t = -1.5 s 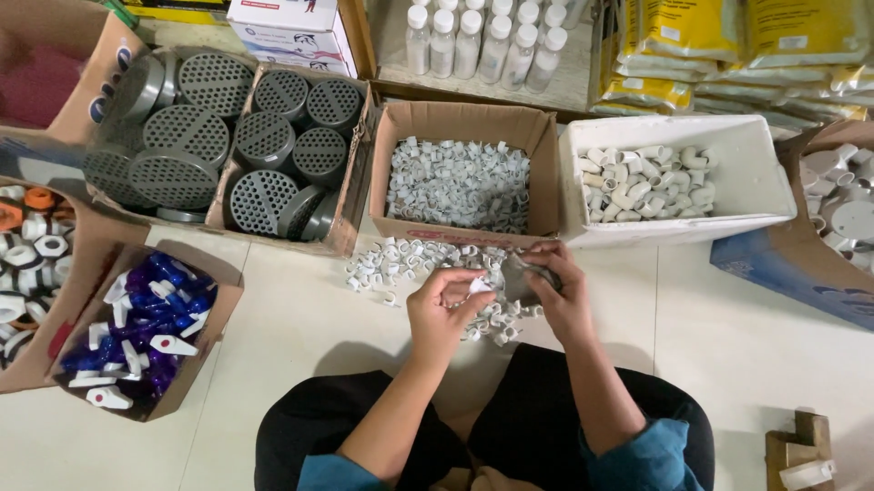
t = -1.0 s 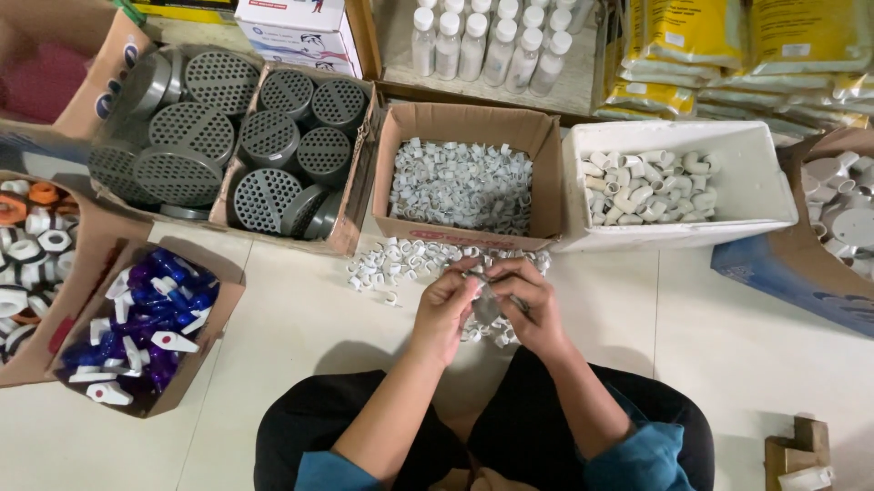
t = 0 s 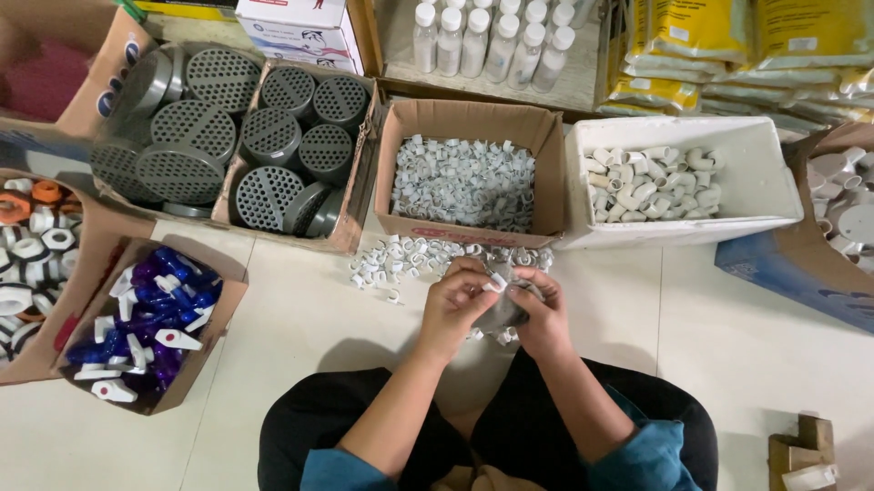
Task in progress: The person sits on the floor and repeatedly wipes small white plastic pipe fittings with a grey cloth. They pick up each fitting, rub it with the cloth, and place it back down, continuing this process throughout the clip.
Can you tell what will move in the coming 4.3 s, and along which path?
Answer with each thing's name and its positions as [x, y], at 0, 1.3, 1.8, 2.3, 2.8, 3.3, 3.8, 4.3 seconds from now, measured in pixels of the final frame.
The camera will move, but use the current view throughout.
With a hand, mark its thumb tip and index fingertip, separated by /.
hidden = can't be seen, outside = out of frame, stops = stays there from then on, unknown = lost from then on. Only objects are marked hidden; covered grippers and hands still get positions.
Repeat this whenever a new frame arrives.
grey cloth: [503, 303] [495, 295] [497, 299] [493, 319] [504, 275] [494, 298] [494, 327] [490, 321]
small white pipe fitting: [496, 284] [484, 274] [485, 275] [485, 278] [510, 233] hidden hidden hidden
left hand: [498, 293]/[496, 288] [482, 282]/[486, 292] [477, 278]/[483, 289] [479, 282]/[484, 275] [461, 319]/[453, 311] [457, 314]/[450, 306] [472, 283]/[454, 263] [470, 285]/[459, 256]
right hand: [506, 287]/[509, 272] [497, 293]/[486, 280] [497, 287]/[494, 275] [483, 285]/[481, 269] [506, 244]/[509, 231] [488, 264]/[486, 239] [479, 291]/[479, 270] [478, 283]/[478, 258]

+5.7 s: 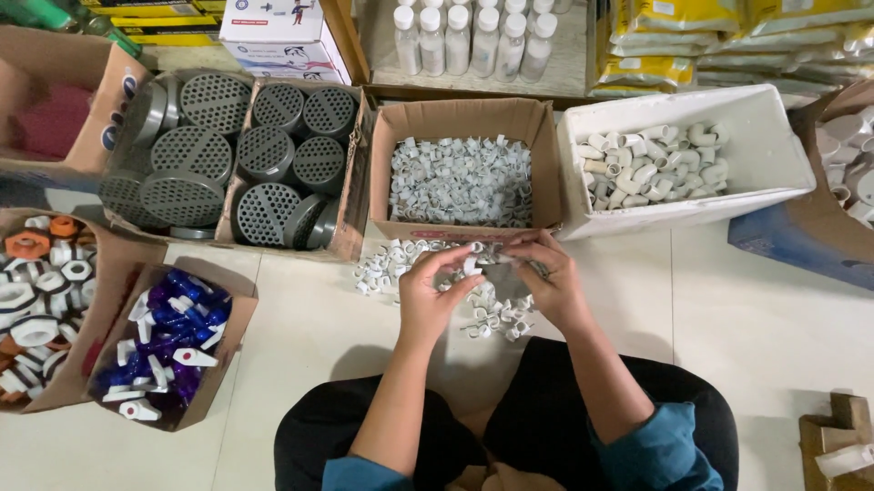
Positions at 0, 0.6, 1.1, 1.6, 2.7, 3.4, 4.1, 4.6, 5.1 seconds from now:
grey cloth: [508, 277] [498, 297] [490, 317] [506, 286] [505, 313] [504, 303] [505, 279] [504, 282] [498, 276]
small white pipe fitting: [471, 266] [477, 267] [483, 273] [493, 260] [490, 278] [493, 268] [486, 268] [484, 267] [478, 265]
left hand: [484, 278]/[468, 249] [486, 276]/[478, 258] [494, 279]/[492, 269] [497, 270]/[481, 260] [490, 280]/[489, 271] [483, 277]/[490, 260] [501, 284]/[480, 255] [495, 280]/[469, 245] [496, 290]/[480, 249]
right hand: [518, 260]/[502, 250] [512, 273]/[499, 266] [494, 270]/[475, 279] [490, 273]/[502, 258] [486, 287]/[498, 277] [489, 279]/[501, 269] [512, 275]/[485, 269] [509, 270]/[488, 267] [502, 275]/[483, 283]

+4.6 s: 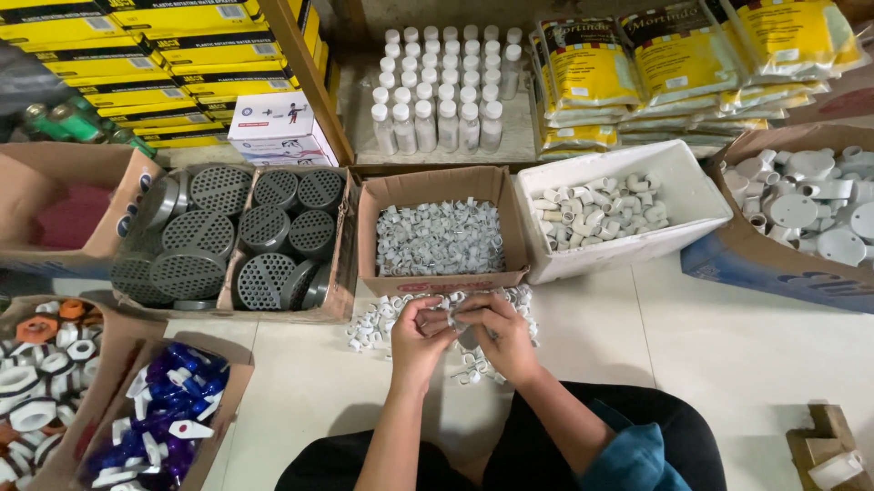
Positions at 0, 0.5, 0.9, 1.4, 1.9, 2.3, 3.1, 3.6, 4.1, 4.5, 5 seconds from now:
grey cloth: [468, 329] [462, 323] [458, 326] [463, 333] [473, 339] [477, 357] [471, 283] [520, 354] [507, 352] [489, 350] [487, 353]
small white pipe fitting: [452, 318] [446, 316] [444, 313] [448, 309] [455, 313] [464, 315] [482, 244] hidden hidden hidden hidden
small white pipe fitting: hidden hidden hidden hidden hidden hidden hidden hidden [460, 354] [472, 333] [475, 325]
left hand: [463, 328]/[437, 300] [464, 338]/[446, 302] [462, 333]/[444, 300] [439, 307]/[441, 297] [445, 309]/[442, 306] [461, 313]/[459, 318] [486, 368]/[477, 357] [473, 362]/[469, 360] [469, 362]/[461, 355] [479, 342]/[464, 328] [473, 324]/[469, 316]
right hand: [472, 317]/[452, 316] [466, 322]/[449, 331] [470, 316]/[453, 318] [475, 322]/[460, 321] [493, 318]/[481, 306] [480, 319]/[478, 322] [469, 250]/[472, 245] [524, 323]/[524, 315] [508, 325]/[515, 311] [488, 331]/[479, 320] [486, 331]/[483, 324]

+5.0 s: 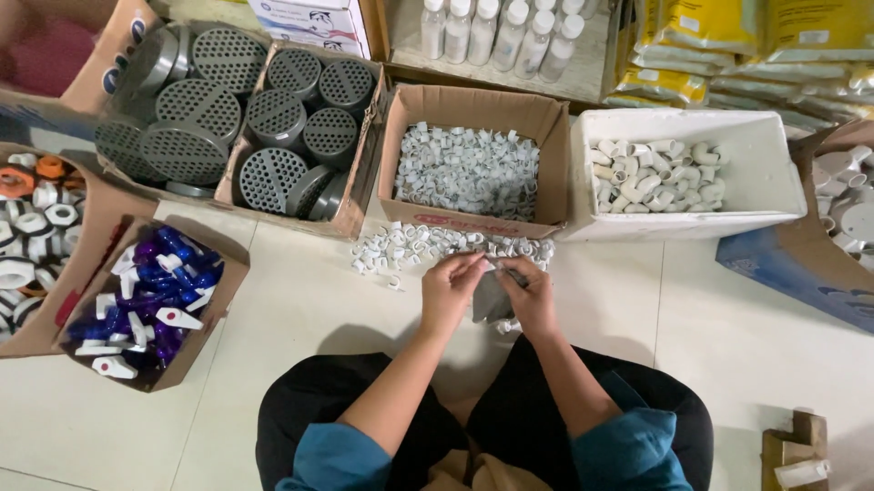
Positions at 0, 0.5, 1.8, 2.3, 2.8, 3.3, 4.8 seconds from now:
grey cloth: [492, 295] [491, 286] [486, 300] [476, 314] [490, 288] [498, 300] [492, 310]
small white pipe fitting: [488, 265] [482, 266] [480, 264] [471, 257] [483, 276] [471, 248] hidden
left hand: [486, 263]/[483, 254] [491, 274]/[479, 253] [494, 271]/[487, 258] [479, 258]/[474, 252] [477, 265]/[489, 263] [481, 260]/[479, 263] [449, 260]/[440, 244]
right hand: [496, 272]/[494, 264] [493, 274]/[490, 264] [494, 275]/[489, 271] [480, 290]/[480, 284] [500, 270]/[503, 269] [502, 264]/[521, 254] [496, 287]/[499, 278]

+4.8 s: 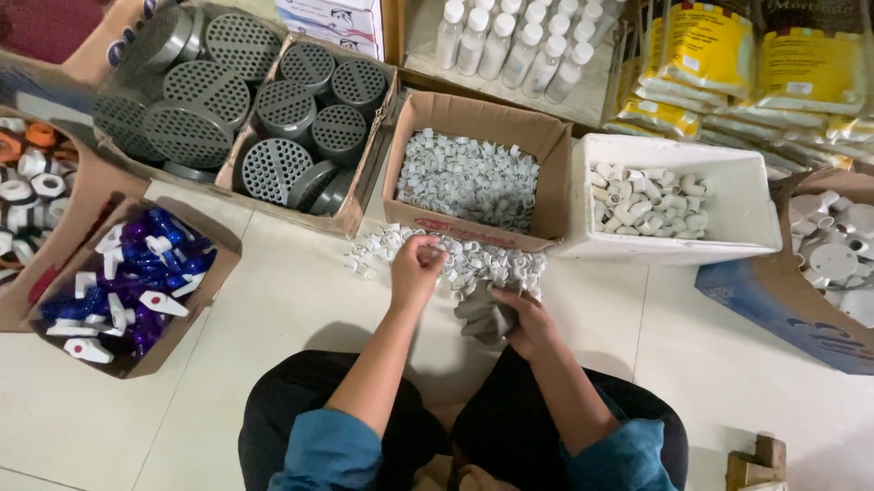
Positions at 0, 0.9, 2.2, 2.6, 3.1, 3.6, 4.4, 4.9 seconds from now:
grey cloth: [485, 312] [513, 281] [496, 324] [500, 304] [503, 277] [501, 288] [482, 318] [485, 333]
small white pipe fitting: [434, 254] [488, 271] [491, 287] [486, 272] [481, 273] [490, 280] [486, 284] [480, 273]
left hand: [447, 260]/[439, 243] [495, 284]/[487, 265] [500, 296]/[497, 277] [493, 280]/[486, 263] [487, 279]/[473, 251] [490, 282]/[487, 276] [485, 278]/[496, 262] [477, 274]/[478, 263]
right hand: [491, 290]/[493, 281] [530, 272]/[533, 266] [504, 305]/[494, 288] [516, 296]/[511, 276] [509, 282]/[496, 267] [508, 272]/[497, 264] [492, 281]/[484, 281] [487, 283]/[479, 287]

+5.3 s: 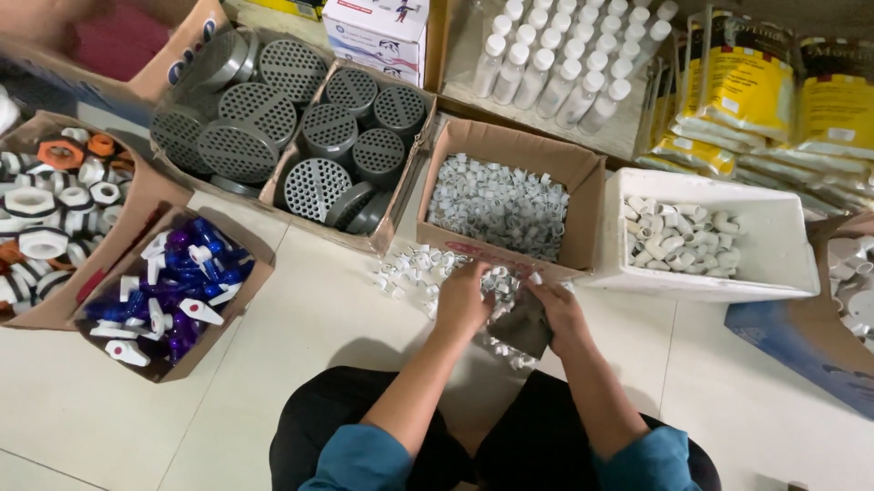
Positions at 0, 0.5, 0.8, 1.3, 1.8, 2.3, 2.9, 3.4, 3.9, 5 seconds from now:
grey cloth: [522, 323] [523, 286] [505, 356] [506, 341] [524, 321] [552, 316] [538, 311] [531, 321] stops
left hand: [487, 293]/[491, 273] [449, 303]/[440, 289] [442, 306]/[440, 302] [496, 308]/[498, 302] [514, 314]/[511, 306] [511, 302]/[503, 301] [516, 303]/[509, 299] [511, 305]/[507, 294] [499, 302]/[500, 297] [508, 299]/[503, 305]
right hand: [523, 279]/[526, 285] [537, 252]/[533, 240] [517, 324]/[516, 315] [521, 322]/[521, 312] [526, 324]/[523, 303] [544, 315]/[564, 305] [531, 316]/[534, 304] [523, 318]/[519, 303] [527, 320]/[519, 300] [521, 320]/[540, 312]

